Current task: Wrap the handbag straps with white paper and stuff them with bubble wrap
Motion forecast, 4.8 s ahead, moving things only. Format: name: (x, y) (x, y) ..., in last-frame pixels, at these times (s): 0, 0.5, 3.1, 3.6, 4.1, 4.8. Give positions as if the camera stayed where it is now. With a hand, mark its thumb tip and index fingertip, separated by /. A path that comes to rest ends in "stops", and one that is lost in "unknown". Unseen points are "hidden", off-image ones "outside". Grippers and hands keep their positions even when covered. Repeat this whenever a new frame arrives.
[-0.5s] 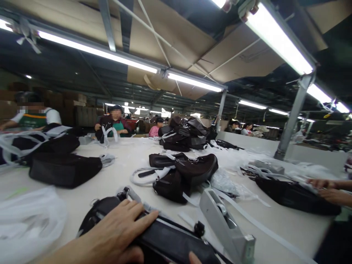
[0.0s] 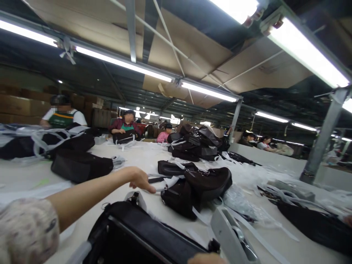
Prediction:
black handbag with white-wrapped strap: (155, 240) (146, 228) hidden hidden hidden hidden
small white wrapping paper: hidden hidden (53, 204) (117, 146) (153, 148) (194, 150)
left hand: (158, 195)/(147, 190) (152, 191)/(163, 180) unknown

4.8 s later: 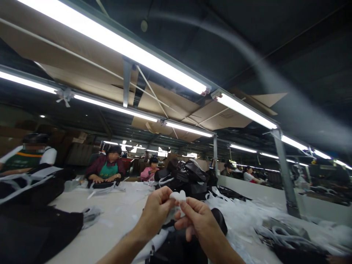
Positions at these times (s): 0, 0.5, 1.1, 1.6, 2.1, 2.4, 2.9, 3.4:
small white wrapping paper: (178, 197) (177, 215) (174, 213) (171, 217) (171, 213) (171, 217) (168, 222) (168, 223)
left hand: (179, 200)/(174, 203) (173, 205)/(174, 211) (171, 206)/(172, 212) (171, 206)/(169, 213) (170, 214)/(170, 223) (169, 219)/(170, 224) (167, 219)/(169, 228) (163, 224)/(165, 225)
right hand: (178, 200)/(174, 210) (173, 205)/(173, 218) (172, 208)/(174, 220) (170, 210)/(174, 223) (169, 211)/(173, 225) (168, 216)/(172, 229) (167, 215)/(170, 228) (167, 213)/(166, 212)

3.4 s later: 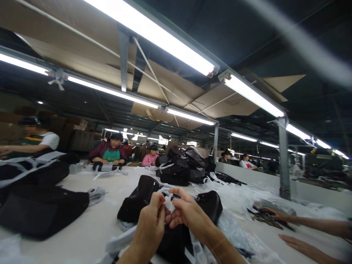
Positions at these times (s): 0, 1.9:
black handbag with white-wrapped strap: (113, 260) outside
right hand: (168, 194)/(167, 194) (194, 245)/outside

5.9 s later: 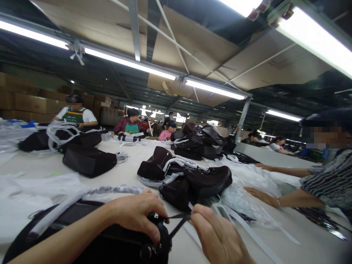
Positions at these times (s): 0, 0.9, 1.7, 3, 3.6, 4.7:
black handbag with white-wrapped strap: (91, 238) (101, 228) (119, 228) (119, 219) (126, 209) (119, 210)
white paper sleeve: hidden hidden hidden (201, 243) (196, 210) hidden
left hand: (169, 250)/(168, 230) (176, 262)/(183, 242) (183, 235)/(185, 247) (169, 214)/(166, 226) (166, 217)/(165, 226) (173, 218)/(176, 225)
right hand: (199, 231)/(185, 222) (193, 195)/(188, 197) (222, 260)/(209, 227) (203, 234)/(205, 232) (202, 223)/(199, 228) unknown

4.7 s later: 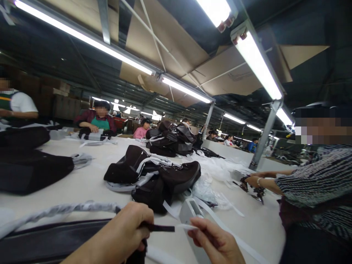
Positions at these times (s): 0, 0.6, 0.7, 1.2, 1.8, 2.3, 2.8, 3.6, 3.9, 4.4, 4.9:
black handbag with white-wrapped strap: (63, 243) (58, 249) (59, 250) (58, 252) (66, 253) (68, 241) (75, 248) (76, 249) (72, 249) (56, 257) outside
white paper sleeve: hidden (188, 232) (190, 233) (199, 237) (187, 242) (197, 230) (199, 235) (196, 239) (188, 237) (189, 232) (187, 233)
left hand: (145, 232)/(149, 239) (156, 233)/(151, 240) (158, 233)/(157, 239) (160, 240)/(162, 233) (170, 245)/(171, 253) (177, 233)/(178, 236) (176, 239)/(172, 255) (177, 241)/(168, 254) (174, 240)/(169, 256) (153, 260)/(166, 234) (150, 245)/(155, 252)

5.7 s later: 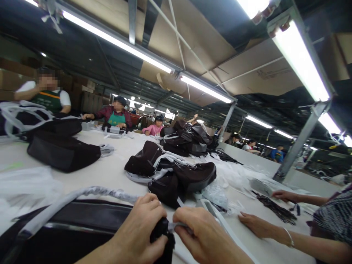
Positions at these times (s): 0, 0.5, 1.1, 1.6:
black handbag with white-wrapped strap: (85, 233) (92, 228) (94, 225) (89, 227)
white paper sleeve: (179, 227) (178, 222) (184, 221) (186, 222)
left hand: (157, 238)/(166, 229) (163, 222)/(165, 231) (166, 219)/(170, 228) (159, 225)/(166, 224)
right hand: (180, 227)/(179, 234) (175, 228)/(173, 215) (170, 219)/(167, 215) (171, 214)/(167, 218)

